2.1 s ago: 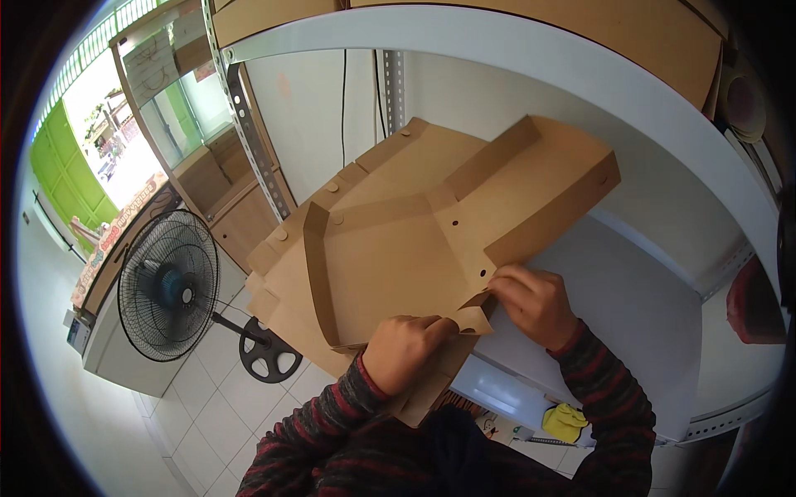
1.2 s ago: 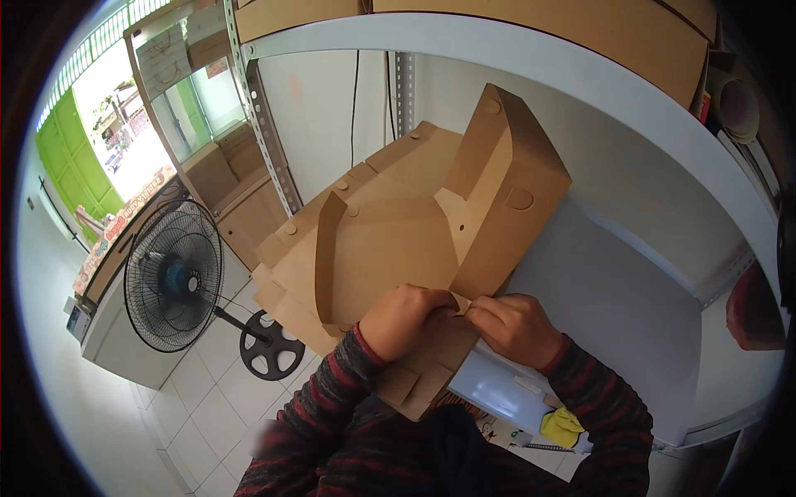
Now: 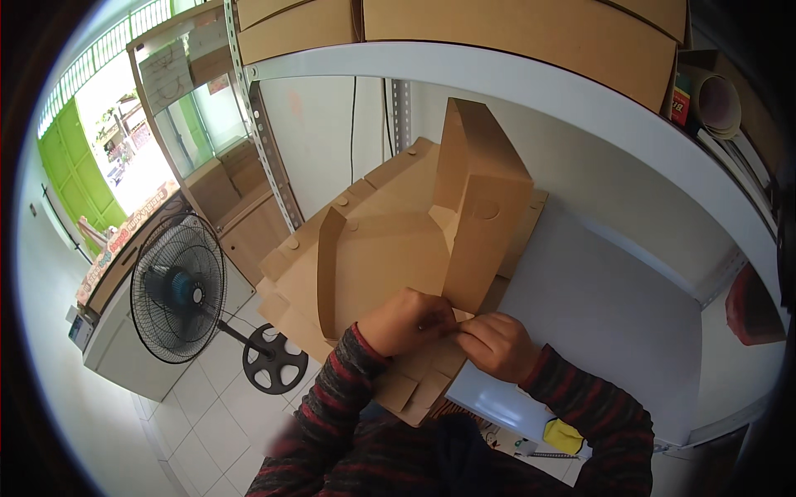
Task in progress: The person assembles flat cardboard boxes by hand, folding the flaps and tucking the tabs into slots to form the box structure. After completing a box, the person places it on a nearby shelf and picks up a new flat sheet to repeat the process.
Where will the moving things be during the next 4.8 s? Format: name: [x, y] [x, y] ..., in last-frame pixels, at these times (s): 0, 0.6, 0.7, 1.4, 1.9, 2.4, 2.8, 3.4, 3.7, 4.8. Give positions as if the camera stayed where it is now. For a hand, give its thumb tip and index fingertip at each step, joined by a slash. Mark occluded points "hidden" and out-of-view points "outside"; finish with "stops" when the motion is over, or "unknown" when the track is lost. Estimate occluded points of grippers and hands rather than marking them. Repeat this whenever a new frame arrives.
brown cardboard box with hinged lid: [435, 246] [436, 243] [437, 244] [439, 246] [440, 248] [440, 247] [409, 249] [409, 243] [415, 272] [420, 237]
left hand: [447, 328]/[447, 325] [448, 325]/[452, 321] [447, 326]/[453, 322] [441, 329]/[449, 324] [444, 333]/[448, 329] [443, 332]/[447, 325] [444, 331]/[446, 320] [425, 306]/[425, 289] [315, 288]/[332, 261] [364, 128]/[348, 126]
right hand: [469, 346]/[465, 336] [470, 342]/[473, 340] [469, 343]/[473, 339] [468, 344]/[472, 341] [471, 334]/[474, 329] [477, 332]/[476, 323] [473, 330]/[469, 320] [479, 324]/[474, 313] [509, 292]/[507, 287] [524, 277]/[527, 259]

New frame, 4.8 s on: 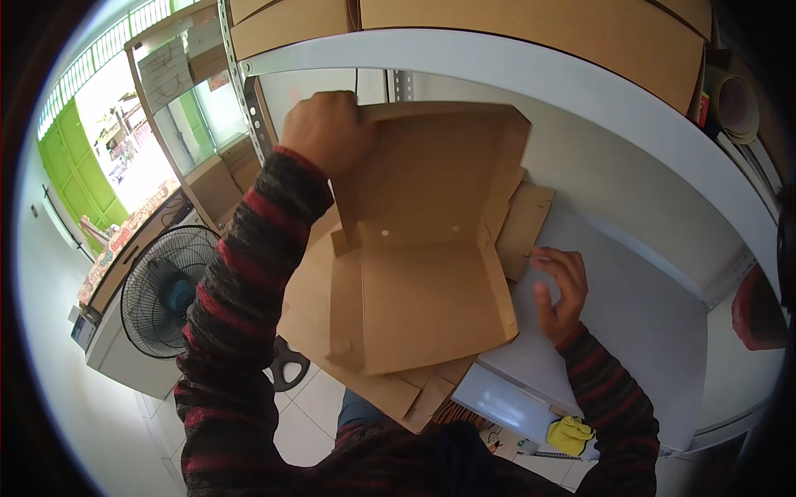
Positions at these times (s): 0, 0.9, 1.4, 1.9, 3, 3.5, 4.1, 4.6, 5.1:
brown cardboard box with hinged lid: [423, 239] [422, 256] [428, 260] [427, 249] [437, 257] [436, 261] stops
left hand: [364, 125]/[347, 123] [270, 203]/[287, 226] [414, 345]/[428, 317] [433, 297]/[435, 293] [460, 322]/[469, 316] [455, 343]/[469, 330] [465, 332]/[465, 318] [454, 326]/[458, 323] [456, 332]/[459, 325]
right hand: [531, 281]/[534, 262] [576, 258]/[565, 235] [502, 334]/[502, 331] [496, 328]/[500, 328] [485, 340]/[487, 338] [487, 337]/[489, 330] [489, 327]/[493, 323] [491, 335]/[492, 327] [487, 331]/[486, 321]

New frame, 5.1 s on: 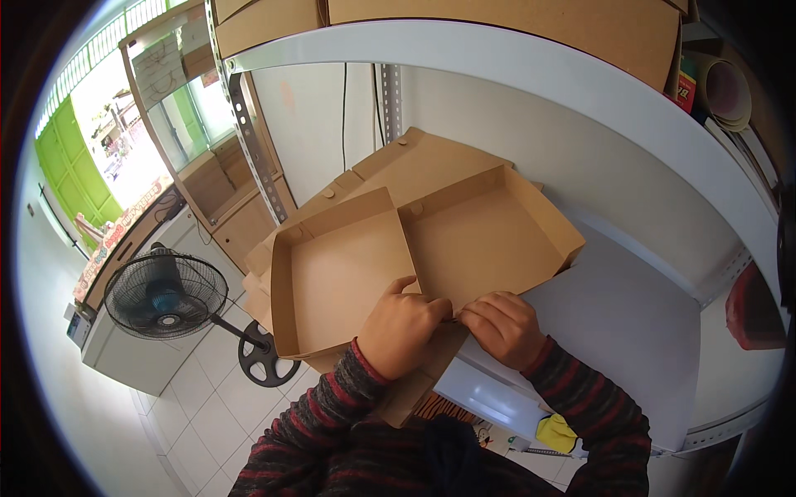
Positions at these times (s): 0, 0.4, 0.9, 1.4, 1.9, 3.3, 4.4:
brown cardboard box with hinged lid: [413, 255] [412, 254] [417, 259] [414, 259] [392, 242] [389, 241] [387, 238]
left hand: [438, 326]/[442, 318] [439, 323]/[444, 318] [439, 323]/[433, 322] [446, 320]/[431, 320] [418, 312]/[419, 295] [496, 289]/[502, 285] [492, 298]/[506, 292]
right hand: [470, 325]/[468, 314] [466, 317]/[465, 312] [463, 322]/[464, 321] [464, 315]/[464, 302] [545, 291]/[555, 274] [513, 304]/[516, 304] [510, 305]/[514, 301]

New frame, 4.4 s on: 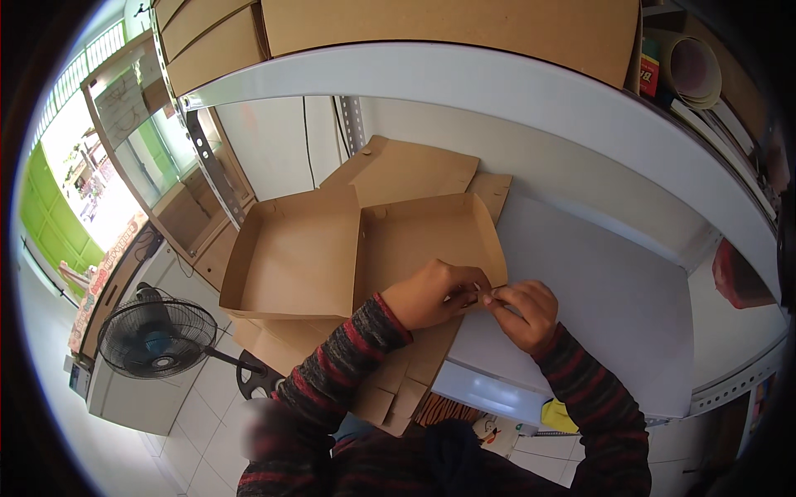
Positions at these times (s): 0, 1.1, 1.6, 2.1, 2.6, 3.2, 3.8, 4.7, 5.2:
brown cardboard box with hinged lid: [361, 255] [357, 258] [360, 257] [359, 258] [360, 258] [363, 266] [366, 262] [409, 288] [436, 277]
left hand: [472, 299]/[485, 292] [466, 318]/[460, 310] [464, 322]/[465, 316] [478, 328]/[470, 317] [467, 319]/[460, 314] [359, 317]/[335, 286] [302, 285]/[311, 285] [307, 262]/[332, 272] [349, 244]/[363, 242]
right hand: [491, 304]/[495, 300] [484, 312]/[491, 312] [480, 320]/[486, 320] [480, 321]/[490, 325] [481, 319]/[487, 319] [501, 284]/[512, 248] [495, 316]/[521, 244] [519, 266]/[496, 247] [521, 262]/[511, 245]

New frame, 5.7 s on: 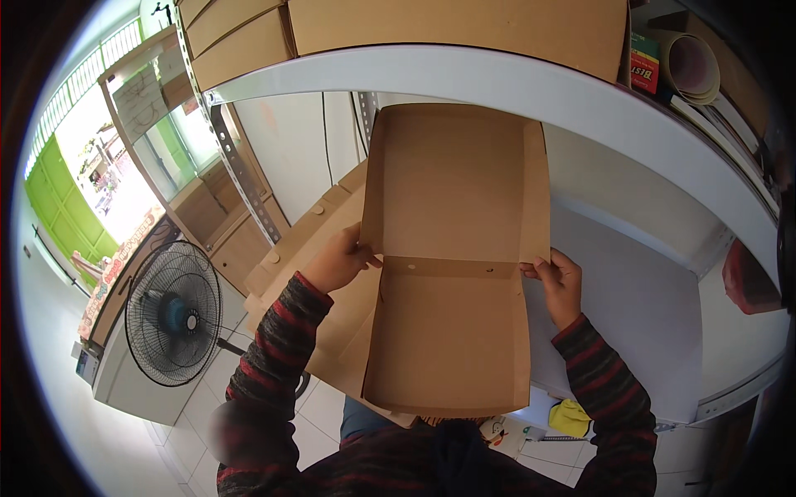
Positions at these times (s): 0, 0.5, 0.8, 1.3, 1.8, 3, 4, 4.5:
brown cardboard box with hinged lid: [453, 263] [449, 266] [451, 309] [451, 317] [433, 277] [432, 271] [460, 269] [460, 268]
left hand: [365, 252]/[385, 232] [366, 260]/[377, 243] [383, 268]/[392, 248] [336, 355]/[338, 326] [357, 326]/[349, 300] [419, 359]/[388, 312] [414, 343]/[405, 340] [381, 305]/[378, 290]
right hand: [536, 258]/[528, 251] [528, 262]/[527, 247] [523, 271]/[521, 245] [533, 264]/[530, 245] [515, 272]/[509, 251] [467, 321]/[457, 295] [458, 335]/[460, 298] [466, 342]/[453, 314]

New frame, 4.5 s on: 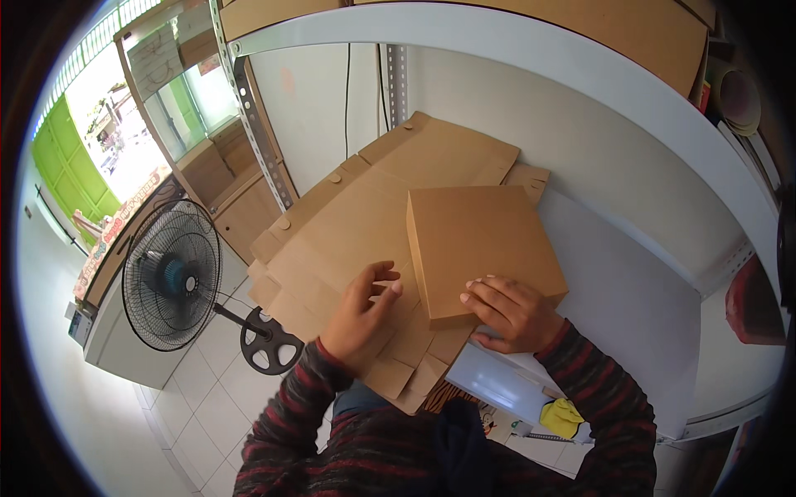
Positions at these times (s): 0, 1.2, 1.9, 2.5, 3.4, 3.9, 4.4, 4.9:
brown cardboard box with hinged lid: [483, 253] [493, 244] [458, 214] [255, 236] [630, 303] hidden hidden hidden
left hand: [397, 283]/[393, 267] [397, 268]/[426, 263] [380, 280]/[378, 254] [223, 318]/[246, 275] [426, 342]/[428, 261] [434, 297]/[415, 253] [432, 294]/[417, 252] unknown
right hand: [479, 331]/[471, 300] [505, 321]/[503, 313] [514, 303]/[529, 241] [505, 299]/[497, 265] [625, 397]/[659, 399] unknown

